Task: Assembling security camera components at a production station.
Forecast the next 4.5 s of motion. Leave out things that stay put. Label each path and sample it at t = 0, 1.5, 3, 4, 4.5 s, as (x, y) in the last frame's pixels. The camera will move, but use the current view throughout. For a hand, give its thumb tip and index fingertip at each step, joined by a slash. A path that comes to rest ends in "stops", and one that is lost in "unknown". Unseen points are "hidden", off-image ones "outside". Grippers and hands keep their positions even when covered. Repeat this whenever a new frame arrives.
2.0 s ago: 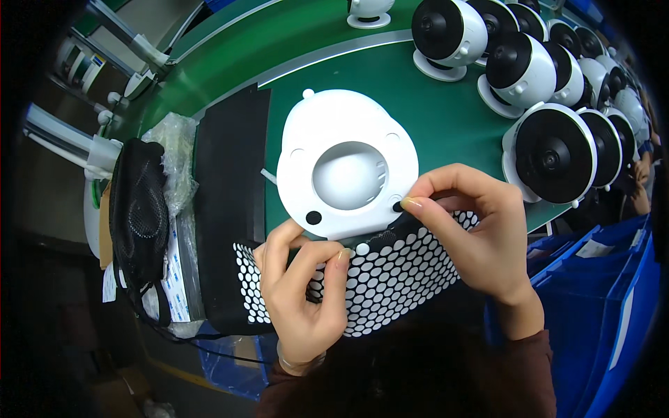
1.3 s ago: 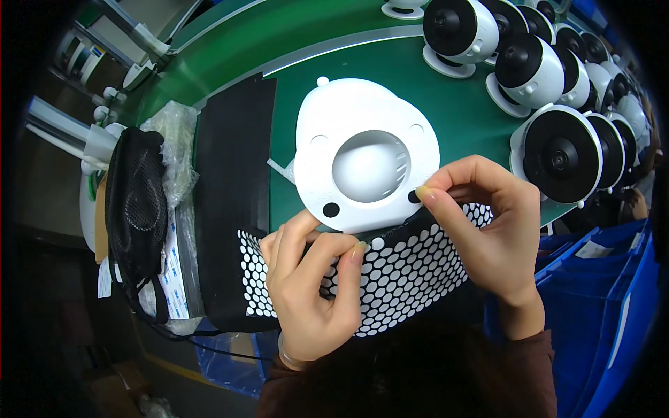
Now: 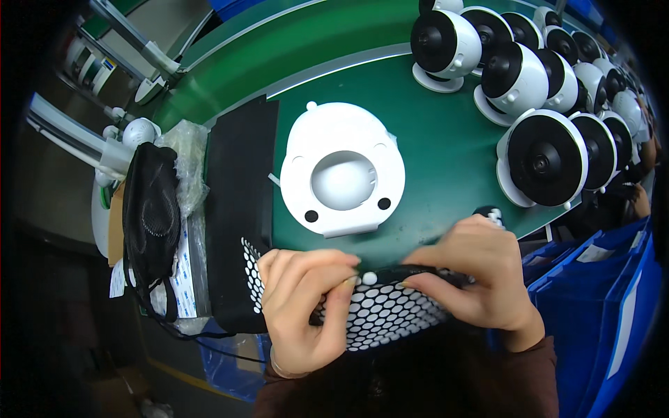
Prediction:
white round camera with ring base: (342, 170) (342, 170) (347, 170) (356, 167) (358, 164)
black sheet with white dots: (374, 311) (387, 314) (380, 279) (383, 275) (386, 271)
small black round pad: (384, 204) (384, 204) (390, 207) (399, 210) (399, 205)
left hand: (345, 282)/(348, 270) (370, 271)/(366, 274) (351, 250)/(343, 248) (362, 243)/(352, 242) (366, 235)/(358, 238)
right hand: (409, 285)/(414, 257) (407, 278)/(407, 272) (402, 161)/(406, 145) (417, 167)/(421, 157) (420, 180)/(419, 173)

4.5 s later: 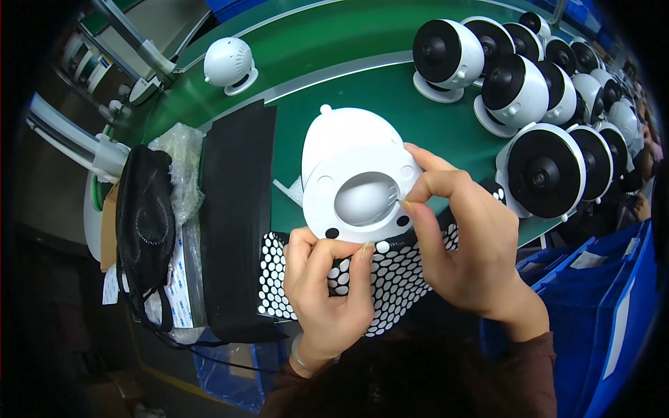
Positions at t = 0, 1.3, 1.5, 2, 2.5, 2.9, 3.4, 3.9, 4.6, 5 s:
black sheet with white dots: (387, 284) (388, 298) (379, 307) (397, 322) (400, 326) (401, 322) (392, 320) (381, 284) (379, 278) (390, 282)
small black round pad: hidden hidden (396, 173) (396, 173) (396, 173) (396, 173) (396, 173) (413, 170) (411, 172) hidden
left hand: (367, 249)/(359, 252) (359, 271)/(353, 267) (336, 287)/(332, 283) (369, 296)/(370, 289) (384, 290)/(384, 287) (384, 281)/(384, 278) (379, 276)/(377, 275) (361, 252)/(359, 244) (356, 248)/(354, 243) (365, 248)/(361, 244)
right hand: (424, 196)/(424, 190) (414, 164)/(404, 159) (433, 188)/(422, 163) (428, 295)/(422, 275) (417, 289)/(417, 275) (417, 280)/(420, 271) (414, 277)/(418, 270) (359, 181)/(363, 171) (353, 175)/(358, 160) (345, 178)/(343, 160)

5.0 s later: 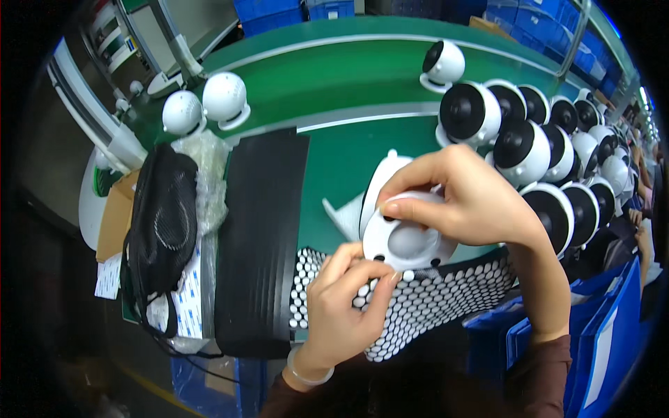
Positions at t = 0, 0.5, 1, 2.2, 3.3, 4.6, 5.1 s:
white round camera with ring base: (402, 211) (317, 79) (361, 66) (415, 63) (415, 63) (415, 63) hidden
white round camera with ring base: (226, 99) (226, 99) (226, 99) (398, 221) (390, 221) (390, 221) (397, 219)
black sheet with white dots: (413, 308) (405, 294) (414, 303) (409, 320) (407, 347) (400, 348) (390, 339)
left hand: (394, 278)/(391, 275) (370, 293)/(370, 284) (385, 311)/(387, 303) (390, 294)/(389, 292) (399, 322)/(405, 313) (388, 316)/(392, 316) (372, 291)/(364, 273)
right hand: (393, 219)/(389, 202) (322, 74)/(325, 68) (390, 94)/(373, 93) (381, 175)/(384, 162) (428, 324)/(426, 316) (417, 316)/(419, 308) (409, 283)/(411, 278)

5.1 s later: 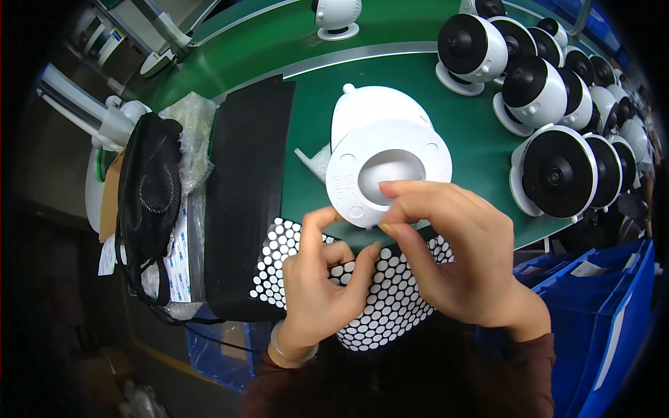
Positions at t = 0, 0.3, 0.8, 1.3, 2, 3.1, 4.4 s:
black sheet with white dots: (385, 301) (380, 296) (383, 295) (383, 295) (382, 296) (398, 316) (399, 304)
small black round pad: hidden (366, 213) (377, 218) (374, 217) (367, 221) (351, 214) (351, 214)
left hand: (363, 243)/(352, 221) (363, 228)/(359, 208) (367, 228)/(361, 209) (367, 230)/(362, 215) (365, 234)/(361, 212) (380, 285)/(381, 281) (383, 268)/(384, 267)
right hand: (402, 232)/(403, 225) (386, 215)/(386, 207) (394, 215)/(393, 206) (397, 214)/(392, 209) (399, 209)/(402, 207) (420, 287)/(424, 274) (422, 274)/(425, 262)

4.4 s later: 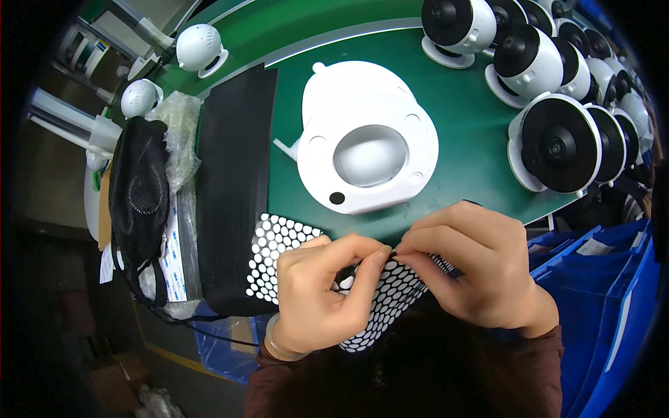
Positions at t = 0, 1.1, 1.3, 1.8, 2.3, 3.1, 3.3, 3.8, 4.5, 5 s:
black sheet with white dots: (391, 293) (384, 273) (380, 272) (378, 267) (368, 267) (384, 315) (393, 311) (392, 306) (372, 272) (367, 281)
small black round pad: (337, 198) (337, 198) (337, 198) (337, 198) (324, 199) (323, 199) (323, 199) (323, 199) (331, 202) (332, 200)
small black round pad: hidden (425, 180) (419, 183) (413, 183) (404, 183) stops
left hand: (373, 253)/(374, 253) (355, 237)/(355, 239) (354, 232)/(355, 235) (355, 228)/(353, 230) (349, 223)/(329, 196) (377, 274)/(381, 264) (378, 266)/(382, 257) (376, 253)/(380, 244) (351, 228)/(333, 200) (347, 253)/(339, 229)
right hand: (415, 259)/(416, 245) (443, 179)/(444, 170) (433, 185)/(435, 175) (427, 185)/(433, 177) (422, 180)/(436, 172) (417, 283)/(416, 261) (423, 264)/(423, 251) (421, 255)/(422, 245) (419, 129)/(424, 119) (459, 99)/(467, 42)

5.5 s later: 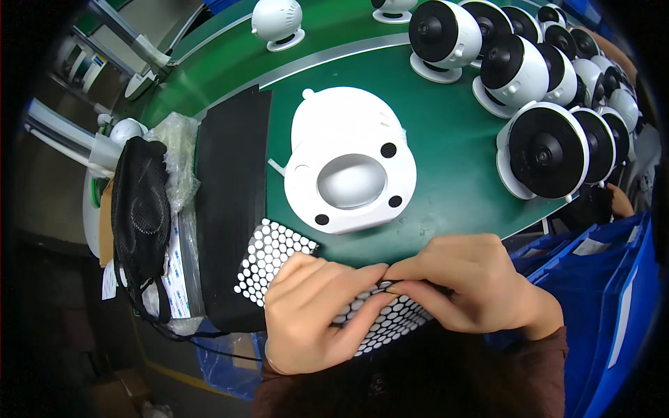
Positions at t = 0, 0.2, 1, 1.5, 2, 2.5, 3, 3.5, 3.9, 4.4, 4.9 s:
white round camera with ring base: (349, 161) (349, 161) (349, 161) (349, 161) (349, 161) (349, 158) (353, 152) (341, 148) (300, 46) (310, 23) (324, 12)
black sheet with white dots: (385, 319) (382, 327) (382, 321) (377, 318) (370, 315) (358, 282) (357, 281) (356, 272) (343, 272) (353, 275) (350, 280)
small black round pad: (322, 219) (322, 219) (322, 219) (322, 219) (322, 219) (334, 216) (345, 216) (339, 212) hidden hidden hidden
small black round pad: (395, 202) (395, 202) (395, 202) (395, 202) (395, 202) (398, 198) (401, 195) (404, 191) hidden hidden hidden
small black round pad: (388, 150) (388, 150) (388, 150) (388, 150) (388, 150) (408, 144) (423, 143) hidden hidden hidden hidden
left hand: (372, 294)/(374, 271) (374, 289)/(372, 272) (365, 269)/(364, 265) (360, 259)/(361, 256) (353, 254)/(350, 253) (331, 238)/(330, 233) (344, 236)/(340, 226) (344, 235)/(340, 227) (303, 251)/(303, 246) (322, 267)/(322, 259) (326, 271)/(326, 264)
right hand: (405, 291)/(398, 278) (405, 289)/(401, 268) (414, 282)/(407, 264) (403, 268)/(399, 259) (398, 256)/(392, 252) (347, 159)/(342, 151) (355, 157)/(347, 151) (326, 146)/(315, 112) (271, 19)/(287, 20) (345, 45)/(328, 47) (233, 83)/(218, 27)

